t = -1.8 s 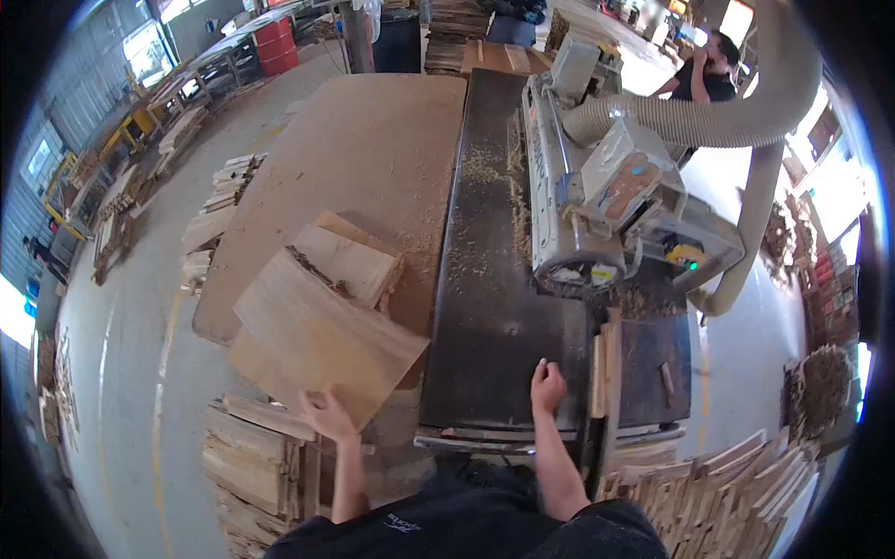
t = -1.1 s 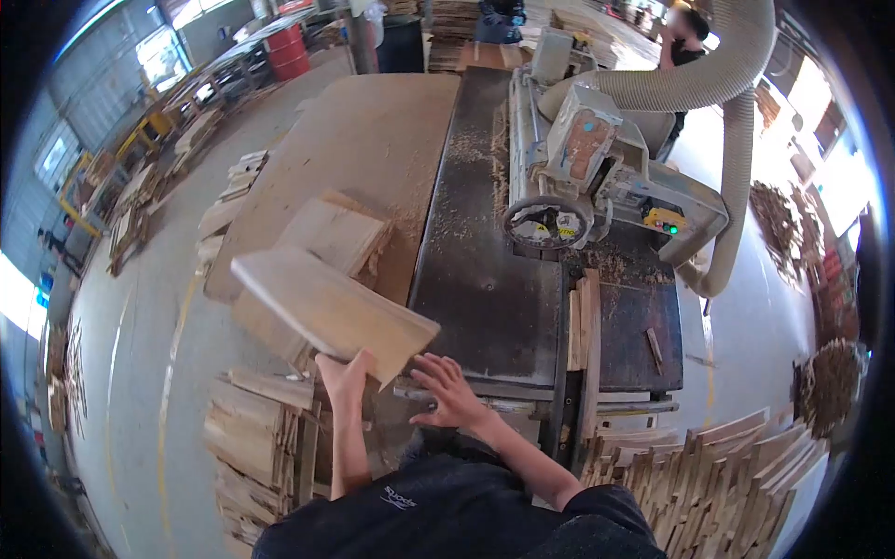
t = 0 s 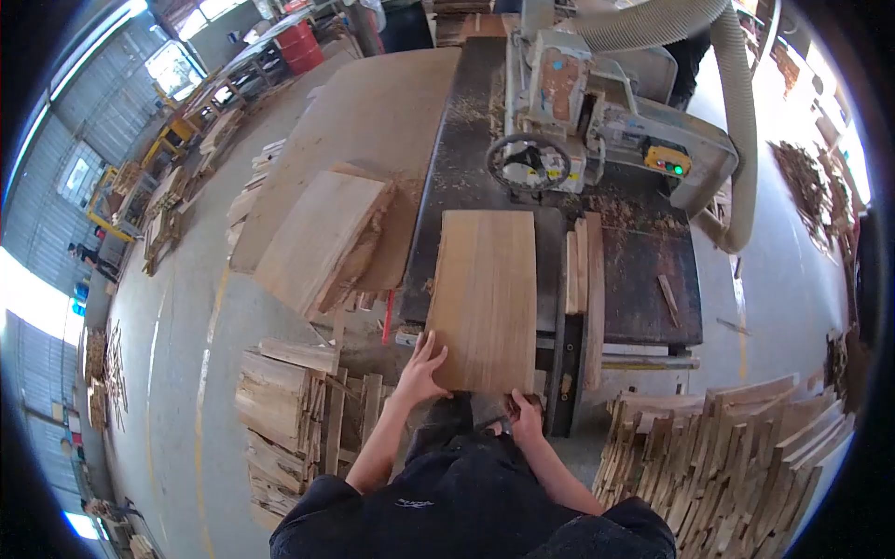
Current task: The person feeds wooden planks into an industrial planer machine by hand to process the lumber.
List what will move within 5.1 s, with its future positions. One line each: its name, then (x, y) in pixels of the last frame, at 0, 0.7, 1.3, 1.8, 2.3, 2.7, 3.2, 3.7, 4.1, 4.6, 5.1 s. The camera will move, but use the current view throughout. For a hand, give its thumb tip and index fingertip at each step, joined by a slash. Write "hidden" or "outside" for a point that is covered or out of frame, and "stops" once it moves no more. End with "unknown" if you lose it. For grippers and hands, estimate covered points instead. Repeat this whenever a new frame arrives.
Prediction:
wide light-brown wooden plank: (484, 299) (512, 268) (513, 252) (514, 253) (514, 249) (513, 253) (512, 253) (512, 252) (512, 251) (511, 244) (510, 207)
left hand: (447, 396)/(445, 349) (472, 352)/(474, 309) (475, 332)/(477, 288) (475, 330)/(477, 286) (479, 330)/(478, 281) (475, 331)/(477, 281) (476, 332)/(478, 282) (475, 332)/(478, 280) (477, 331)/(478, 280) (479, 318)/(481, 268) (486, 263)/(478, 203)
right hand: (513, 393)/(515, 389) (542, 352)/(526, 356) (545, 330)/(530, 338) (547, 331)/(531, 337) (547, 330)/(531, 335) (546, 330)/(530, 335) (545, 330)/(529, 336) (546, 330)/(528, 337) (544, 329)/(527, 338) (545, 319)/(533, 335) (546, 258)/(536, 272)

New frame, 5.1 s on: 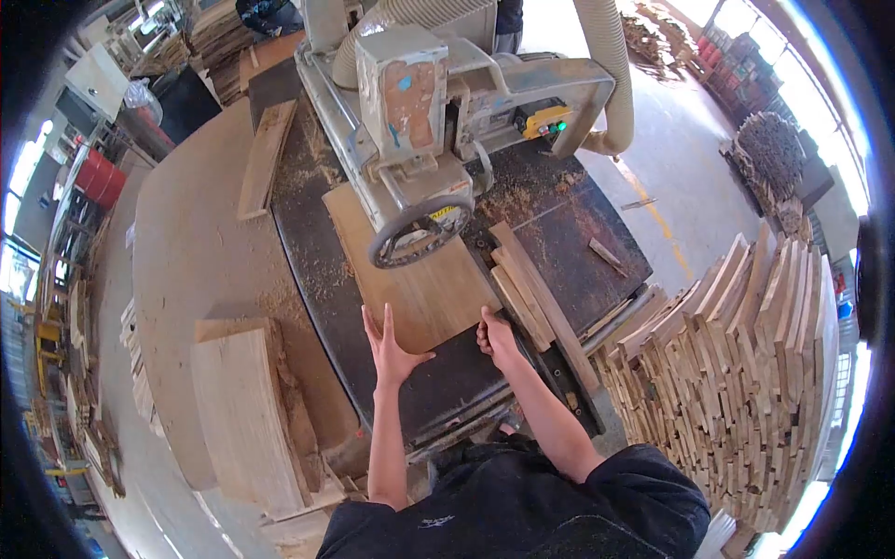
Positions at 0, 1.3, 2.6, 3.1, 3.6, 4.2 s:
wide light-brown wooden plank: (413, 273) (305, 87) stops
narrow knotty wooden plank: (266, 157) (262, 196) (456, 393) (473, 398) (455, 430) (481, 399)
left hand: (434, 356)/(385, 302) (299, 238)/(277, 234) (502, 424)/(453, 417) (511, 439)/(469, 428) (454, 464)/(474, 441) (495, 436)/(468, 430)
right hand: (485, 306)/(484, 326) (458, 293)/(463, 301) (520, 406)/(507, 410) (530, 421)/(521, 424) (518, 516)/(512, 511) (526, 435)/(517, 429)

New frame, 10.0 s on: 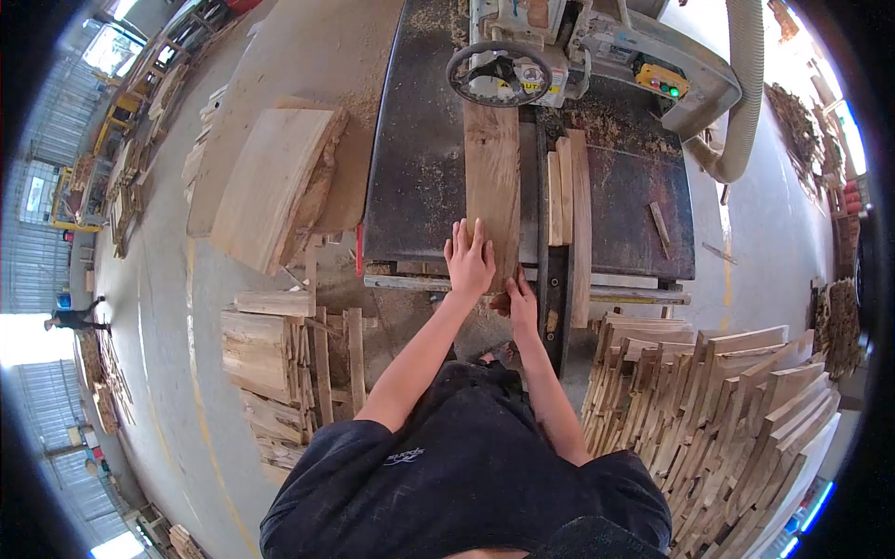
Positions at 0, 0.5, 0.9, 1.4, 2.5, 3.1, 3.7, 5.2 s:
wide light-brown wooden plank: outside outside outside outside outside outside outside (362, 29)
narrow knotty wooden plank: (492, 193) (492, 195) (490, 221) (494, 210) (495, 201) (495, 160) (495, 134) (499, 134)
left hand: (488, 244)/(478, 220) (488, 241)/(478, 218) (486, 277)/(476, 251) (488, 261)/(477, 236) (488, 252)/(478, 228) (490, 174)/(482, 153) (462, 123)/(445, 110) (409, 86)/(375, 80)
right hand: (510, 277)/(515, 268) (512, 274)/(513, 264) (505, 310)/(514, 295) (508, 293)/(516, 277) (509, 287)/(511, 277) (511, 212)/(517, 204) (499, 179)/(504, 185) (506, 149)/(512, 144)

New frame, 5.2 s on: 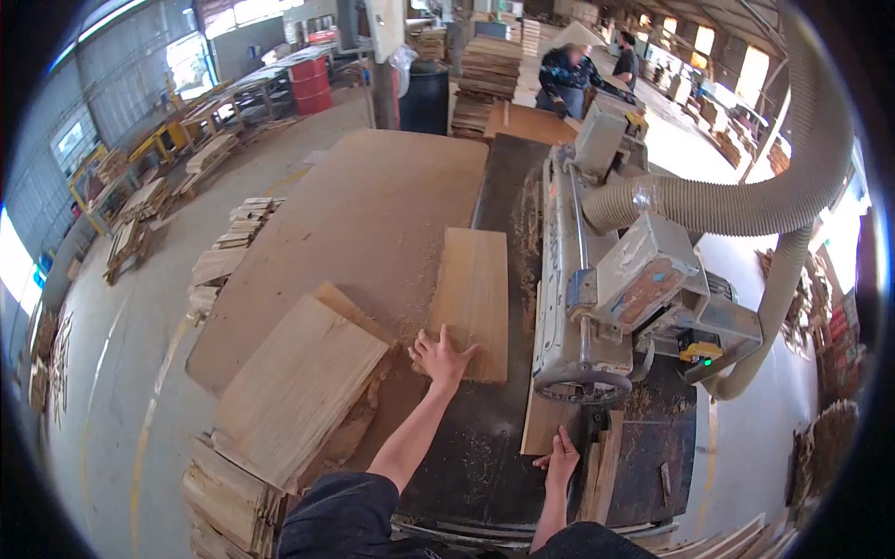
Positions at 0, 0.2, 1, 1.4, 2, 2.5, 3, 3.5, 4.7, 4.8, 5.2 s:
wide light-brown wooden plank: (470, 303) (467, 337) (490, 542) outside outside outside (535, 539) (539, 512) (549, 424) stops
left hand: (478, 347)/(443, 326) (470, 379)/(437, 358) (472, 558)/(443, 541) outside/(436, 554) outside outside/(443, 554) (502, 554)/(468, 538) (506, 529)/(473, 517) (524, 461)/(497, 454) stops
right hand: (557, 435)/(560, 425) (560, 422)/(563, 412) (504, 552)/(513, 543) outside outside outside outside (535, 555)/outside (557, 497)/(543, 510) stops

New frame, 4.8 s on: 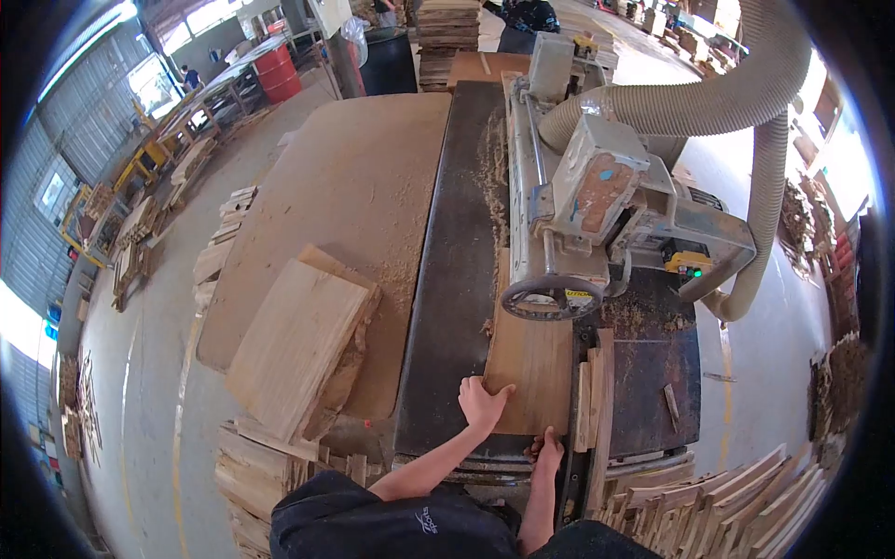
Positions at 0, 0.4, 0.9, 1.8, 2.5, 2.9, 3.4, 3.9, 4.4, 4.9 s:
wide light-brown wooden plank: (531, 345) (534, 351) (535, 360) (532, 357) (534, 361) (536, 353) (525, 324) (502, 218) stops
narrow knotty wooden plank: hidden hidden hidden hidden hidden hidden (471, 105) (441, 164) (448, 193) (484, 398)
left hand: (511, 388)/(484, 383) (513, 386)/(484, 383) (515, 390)/(485, 390) (515, 384)/(484, 383) (513, 383)/(484, 382) (511, 370)/(481, 369) (459, 331)/(459, 334) (452, 219)/(422, 199) (462, 257)/(441, 237) (471, 407)/(444, 390)
right hand: (552, 425)/(539, 440) (551, 424)/(537, 436) (550, 429)/(536, 440) (550, 424)/(535, 434) (551, 423)/(538, 437) (551, 414)/(540, 431) (557, 366)/(547, 381) (533, 363)/(531, 372) (527, 361)/(527, 374) (469, 451)/(480, 428)

